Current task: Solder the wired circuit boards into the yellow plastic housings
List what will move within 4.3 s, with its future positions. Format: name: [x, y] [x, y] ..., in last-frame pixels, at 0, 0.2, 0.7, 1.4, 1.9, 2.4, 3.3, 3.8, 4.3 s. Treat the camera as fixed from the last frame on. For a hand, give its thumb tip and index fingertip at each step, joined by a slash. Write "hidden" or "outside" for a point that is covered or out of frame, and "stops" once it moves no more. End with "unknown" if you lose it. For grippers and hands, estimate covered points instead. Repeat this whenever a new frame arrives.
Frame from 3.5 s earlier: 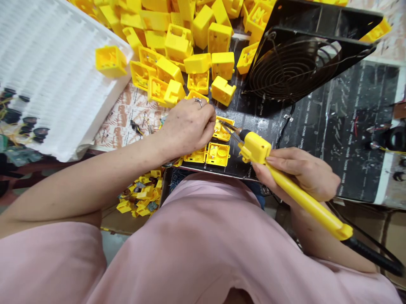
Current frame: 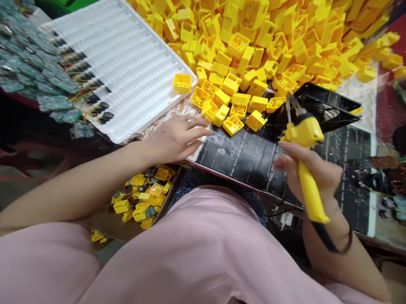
yellow soldering gun: [286, 142] [268, 120] [278, 166] [286, 158] [260, 136] [266, 141] [273, 159] [280, 165] [289, 172]
yellow plastic housing: [233, 125] [237, 125] [230, 155] [239, 165] stops
yellow plastic housing: [256, 121] [254, 120] [256, 163] [256, 165] stops
yellow plastic housing: [238, 111] [238, 111] [238, 111] [238, 111] [248, 142] [250, 144] [255, 149] stops
yellow plastic housing: hidden hidden hidden [217, 146] [224, 156] stops
yellow plastic housing: [200, 97] [200, 97] [200, 97] [200, 97] [200, 97] [200, 97] [228, 138] stops
left hand: [200, 138]/[207, 135] [233, 133]/[240, 116] [219, 160]/[230, 144] [219, 155]/[222, 133] [218, 153]/[227, 142] [224, 119]/[226, 116] [237, 170]/[242, 142] [100, 76]/[107, 86] [97, 37]/[78, 46]

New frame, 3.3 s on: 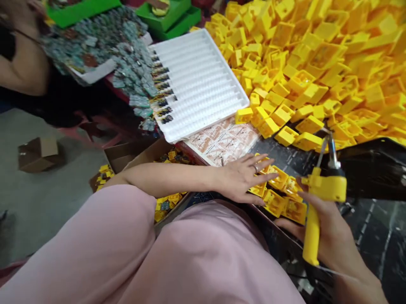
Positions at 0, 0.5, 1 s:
yellow soldering gun: [315, 207] [325, 219] [338, 233]
left hand: [264, 201]/[277, 173] [173, 87]/[173, 94] [192, 66]/[174, 69]

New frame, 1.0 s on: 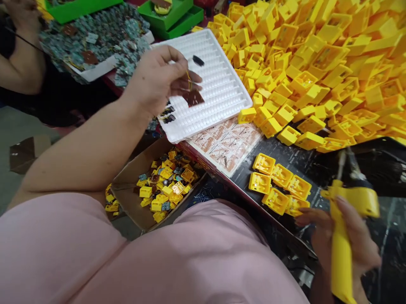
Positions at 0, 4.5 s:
yellow soldering gun: [341, 228] [340, 251]
left hand: [199, 65]/[180, 67] [253, 172]/[248, 175]
right hand: [311, 210]/[321, 192] [308, 231]/[324, 233]

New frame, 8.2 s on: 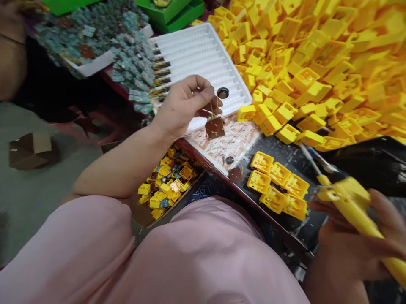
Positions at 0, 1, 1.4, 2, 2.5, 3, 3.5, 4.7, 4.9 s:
yellow soldering gun: hidden [369, 188] [353, 174] [346, 204] [333, 208] [368, 232] hidden [342, 222] [349, 221]
wired circuit board with buzzer: [215, 128] [300, 166] [309, 163] [301, 157] stops
wired circuit board with buzzer: [209, 108] [264, 170] [243, 160] [297, 170] [286, 179] [239, 163] hidden hidden hidden
left hand: [227, 86]/[209, 95] [292, 192]/[288, 175] [271, 162]/[267, 161] [321, 176]/[304, 176] [289, 178]/[298, 181] [268, 155]/[268, 155] [252, 152]/[249, 153] stops

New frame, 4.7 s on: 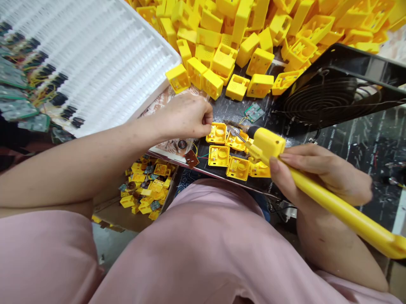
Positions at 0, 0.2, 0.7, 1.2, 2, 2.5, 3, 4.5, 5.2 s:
yellow soldering gun: [295, 173] [298, 172] [295, 171] [291, 171] [278, 168] [314, 175] [370, 185] [307, 195] hidden
left hand: [203, 125]/[204, 127] [203, 125]/[204, 127] [205, 122]/[207, 127] [206, 130]/[204, 135] [206, 136]/[202, 138] [207, 135]/[201, 136] [212, 122]/[211, 122] [222, 134]/[219, 137] [223, 136]/[220, 137]
right hand: [257, 160]/[263, 165] [263, 159]/[277, 150] [266, 160]/[281, 151] [265, 161]/[270, 147] [244, 168]/[255, 170] unknown

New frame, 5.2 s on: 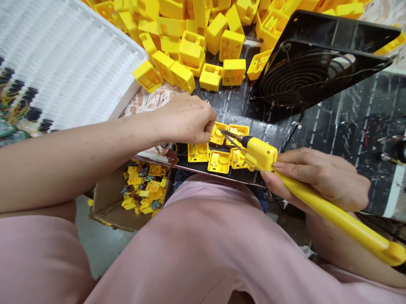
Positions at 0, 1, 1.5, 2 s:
left hand: [205, 130]/[203, 131] [204, 122]/[209, 129] [211, 130]/[213, 112] [204, 120]/[202, 125]

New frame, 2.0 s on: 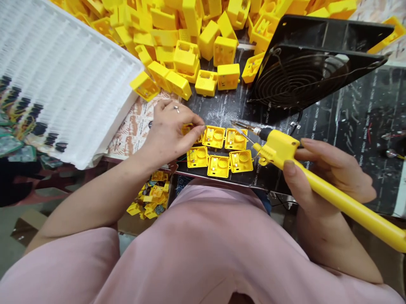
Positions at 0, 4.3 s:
left hand: [201, 125]/[200, 130] [205, 154]/[202, 158]

